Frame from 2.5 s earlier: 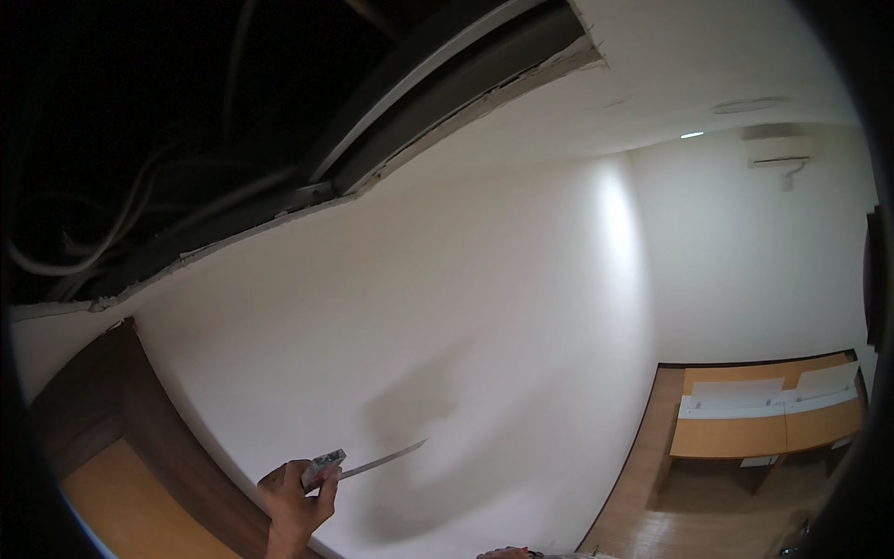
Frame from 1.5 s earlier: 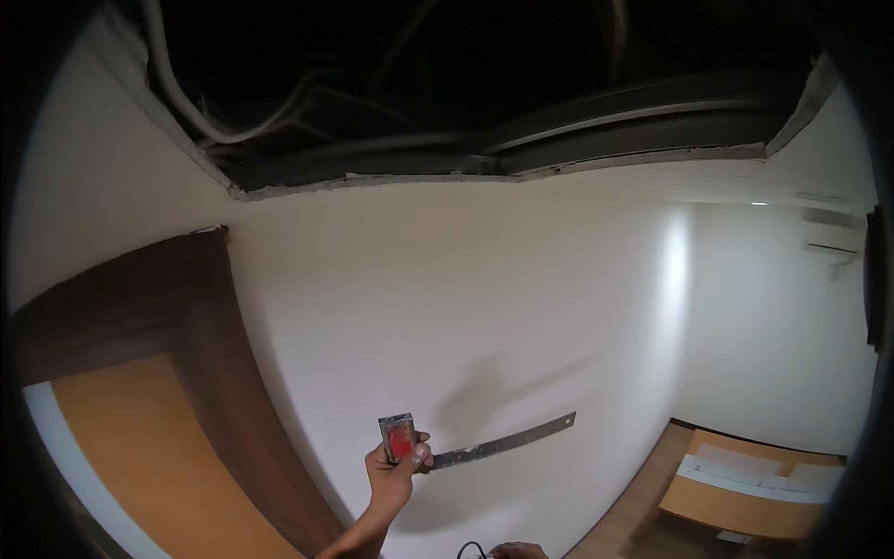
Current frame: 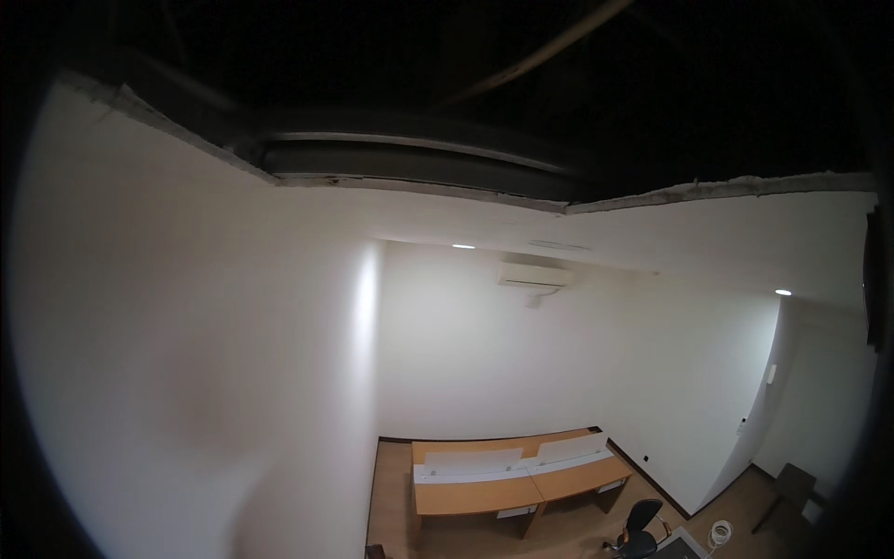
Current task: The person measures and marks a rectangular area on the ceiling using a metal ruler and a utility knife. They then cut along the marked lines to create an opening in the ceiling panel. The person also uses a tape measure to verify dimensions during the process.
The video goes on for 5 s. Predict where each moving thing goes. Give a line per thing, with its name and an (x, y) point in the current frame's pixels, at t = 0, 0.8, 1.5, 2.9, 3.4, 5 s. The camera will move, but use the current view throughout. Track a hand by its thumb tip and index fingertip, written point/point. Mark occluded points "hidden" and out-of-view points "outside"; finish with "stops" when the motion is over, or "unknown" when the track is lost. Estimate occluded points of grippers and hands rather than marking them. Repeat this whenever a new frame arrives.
left hand: (392, 554)/outside outside outside unknown

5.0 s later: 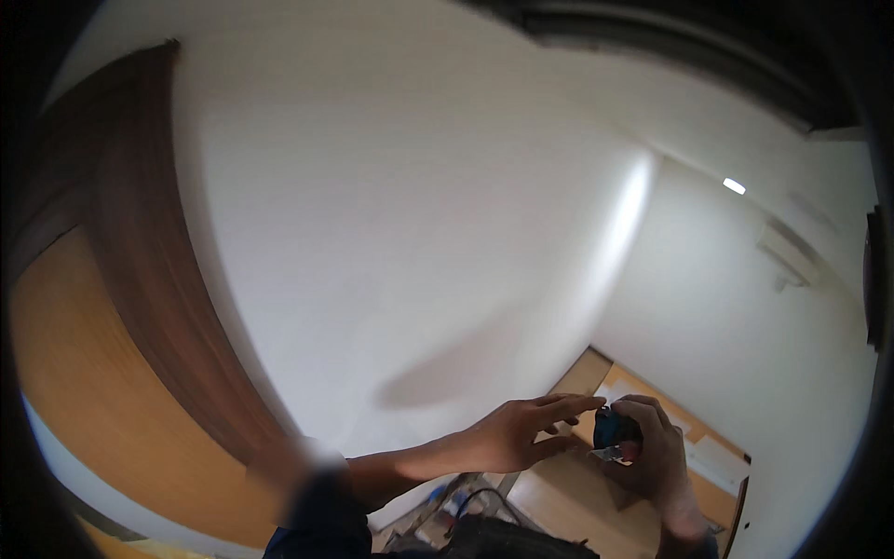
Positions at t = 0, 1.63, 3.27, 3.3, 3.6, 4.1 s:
left hand: (572, 450)/(595, 400) (225, 66)/(221, 54) (206, 58)/(200, 54) (206, 58)/(199, 54) (262, 48)/(263, 45) (439, 52)/(437, 55)

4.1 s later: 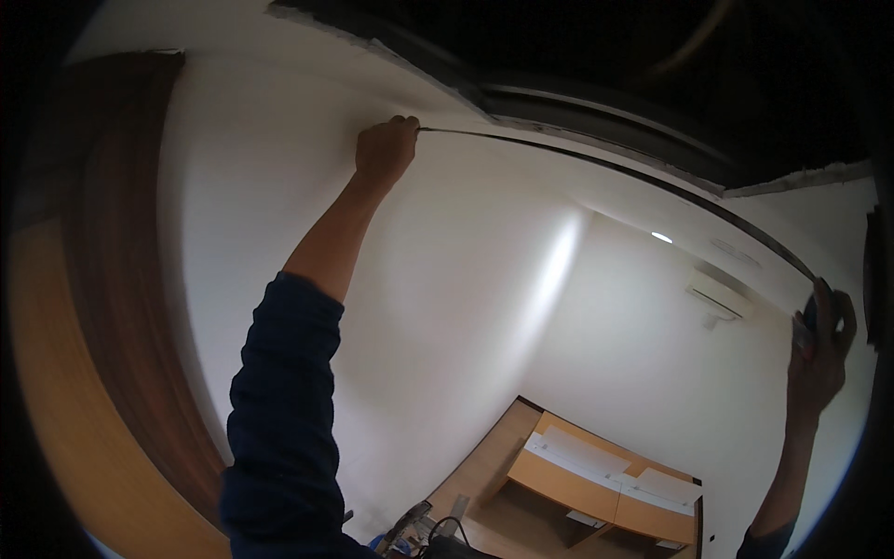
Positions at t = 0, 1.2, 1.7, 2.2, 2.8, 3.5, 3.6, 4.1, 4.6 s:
blue tape measure: (810, 316) (787, 253) (772, 254) (768, 247) (770, 246) (775, 254) (774, 250) (772, 248) (763, 247)
red utility knife: (803, 338) hidden (761, 272) (764, 270) (762, 262) (766, 269) (764, 265) (766, 265) (754, 271)
left hand: (406, 126)/(404, 128) (400, 110)/(398, 108) (389, 108)/(379, 106) (397, 109)/(389, 107) (399, 110)/(388, 107) (675, 252)/(667, 250) (720, 241)/(715, 239) (750, 205)/(756, 225) (746, 196)/(774, 226)

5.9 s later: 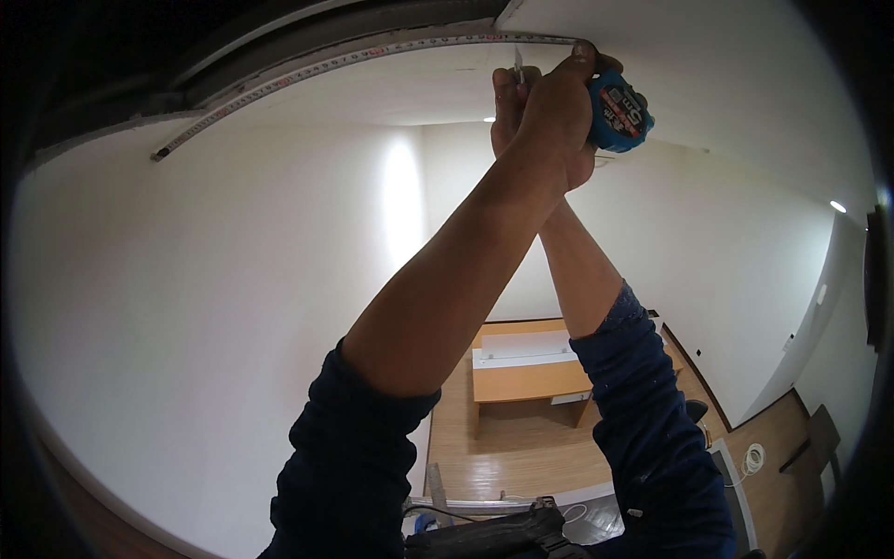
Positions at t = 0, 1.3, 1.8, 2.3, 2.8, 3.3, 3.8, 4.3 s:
blue tape measure: (617, 113) (441, 490) (440, 492) (436, 496) (372, 504) (428, 463) (578, 485) hidden
red utility knife: (520, 81) (516, 114) (526, 81) (518, 155) (492, 385) (443, 458) hidden hidden
left hand: (548, 57)/(580, 69) (423, 459)/(450, 470) (422, 459)/(449, 474) (415, 466)/(439, 472) (345, 477)/(361, 465) (413, 438)/(424, 445) (498, 456)/(513, 452) (512, 440)/(526, 432)
right hand: (494, 87)/(500, 90) (495, 102)/(501, 120) (501, 70)/(505, 93) (501, 152)/(510, 168) (474, 391)/(476, 393) (423, 478)/(428, 450) (574, 485)/(577, 482) (591, 500)/(594, 497)

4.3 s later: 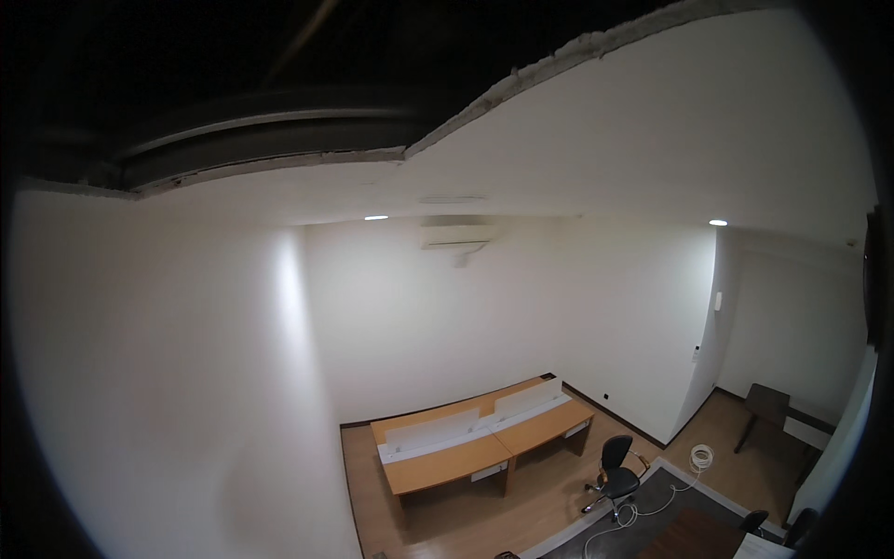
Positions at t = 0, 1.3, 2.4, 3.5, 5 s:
metal L-shaped square ruler: outside outside outside (292, 279) (368, 98)
red utility knife: hidden hidden hidden (448, 357) (395, 211)
left hand: (471, 509)/(479, 501) (476, 539)/(484, 537) outside (328, 303)/(329, 302) (426, 150)/(403, 133)
right hand: (564, 540)/(565, 537) (581, 552)/(581, 552) outside (432, 340)/(425, 342) (386, 174)/(385, 176)

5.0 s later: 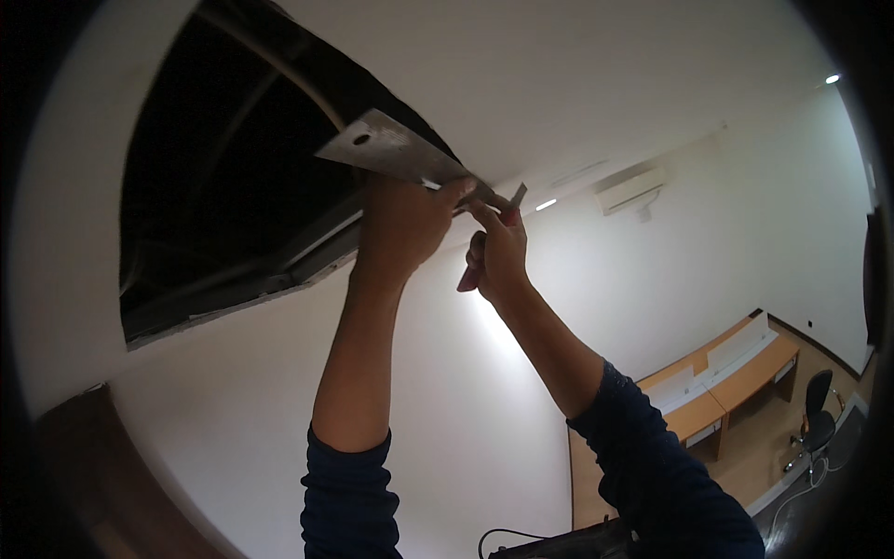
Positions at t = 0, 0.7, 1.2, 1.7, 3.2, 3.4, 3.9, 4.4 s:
metal L-shaped square ruler: (419, 161) (442, 162) (417, 167) (395, 168) (410, 170) (394, 177) stops
red utility knife: (500, 228) (499, 228) (500, 224) (493, 226) (519, 226) (516, 248) (531, 253) (476, 216)
left hand: (472, 187)/(452, 180) (469, 188)/(458, 187) (464, 188)/(451, 192) (460, 182)/(438, 185) (464, 180)/(443, 197) (458, 188)/(433, 197) (460, 188)/(443, 194) (454, 188)/(446, 192)
right hand: (475, 204)/(481, 202) (472, 205)/(478, 203) (473, 204)/(476, 202) (469, 205)/(474, 202) (505, 228)/(507, 223) (499, 244)/(505, 232) (513, 250)/(518, 239) (466, 218)/(469, 204)

